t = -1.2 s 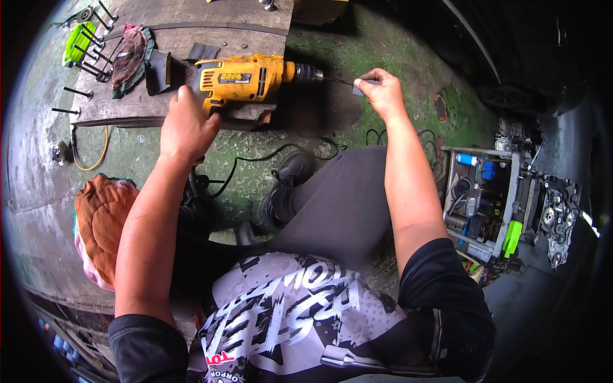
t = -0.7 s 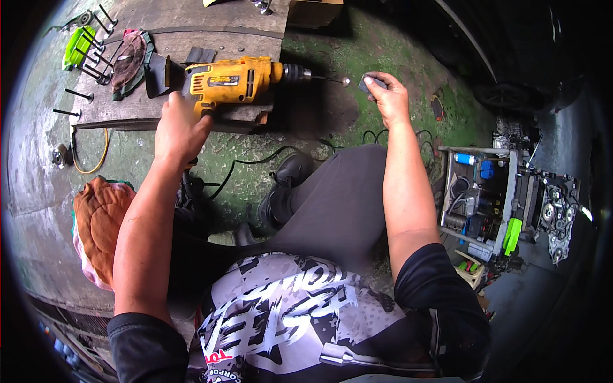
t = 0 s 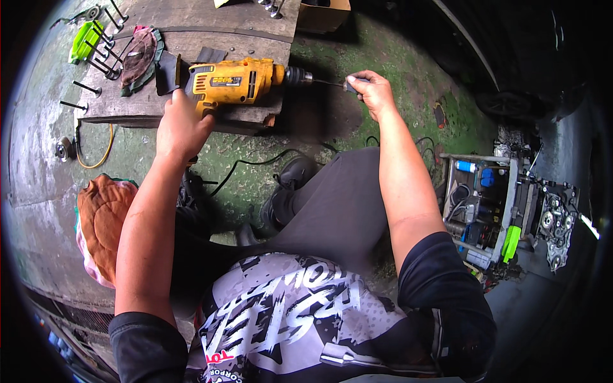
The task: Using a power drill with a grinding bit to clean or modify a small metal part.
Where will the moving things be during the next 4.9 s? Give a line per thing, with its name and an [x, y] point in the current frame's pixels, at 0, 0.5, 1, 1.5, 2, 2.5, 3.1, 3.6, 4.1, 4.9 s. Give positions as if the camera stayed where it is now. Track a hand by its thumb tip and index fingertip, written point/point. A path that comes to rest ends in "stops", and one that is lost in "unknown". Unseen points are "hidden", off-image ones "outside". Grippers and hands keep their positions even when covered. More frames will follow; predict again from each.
small folded gray sandpaper piece: [354, 83] [353, 84] [361, 79] [358, 84] [359, 83] [359, 81] [355, 79] [355, 83] [356, 82] [367, 64]
right hand: [347, 78]/[349, 78] [344, 80]/[348, 79] [353, 78]/[355, 72] [352, 81]/[354, 76] [353, 80]/[354, 75] [353, 77]/[355, 73] [353, 79]/[357, 72] [352, 83]/[357, 77] [353, 81]/[356, 75] [360, 74]/[369, 60]

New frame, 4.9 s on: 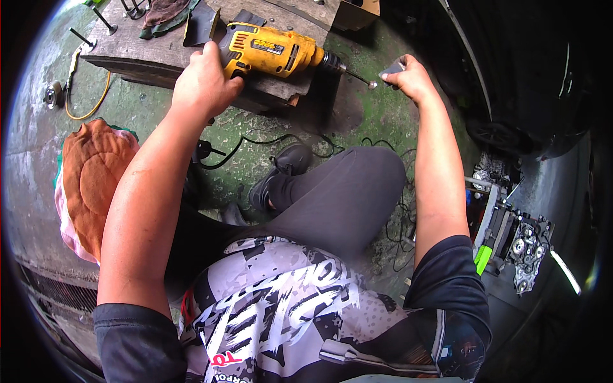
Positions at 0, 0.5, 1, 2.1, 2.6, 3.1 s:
small folded gray sandpaper piece: [391, 71] [387, 70] [380, 73] [384, 86] [392, 76] [390, 83]
right hand: [383, 78]/[393, 67] [376, 73]/[385, 66] [374, 82]/[389, 65] [389, 82]/[386, 74] [409, 78]/[392, 74] [401, 79]/[397, 75]

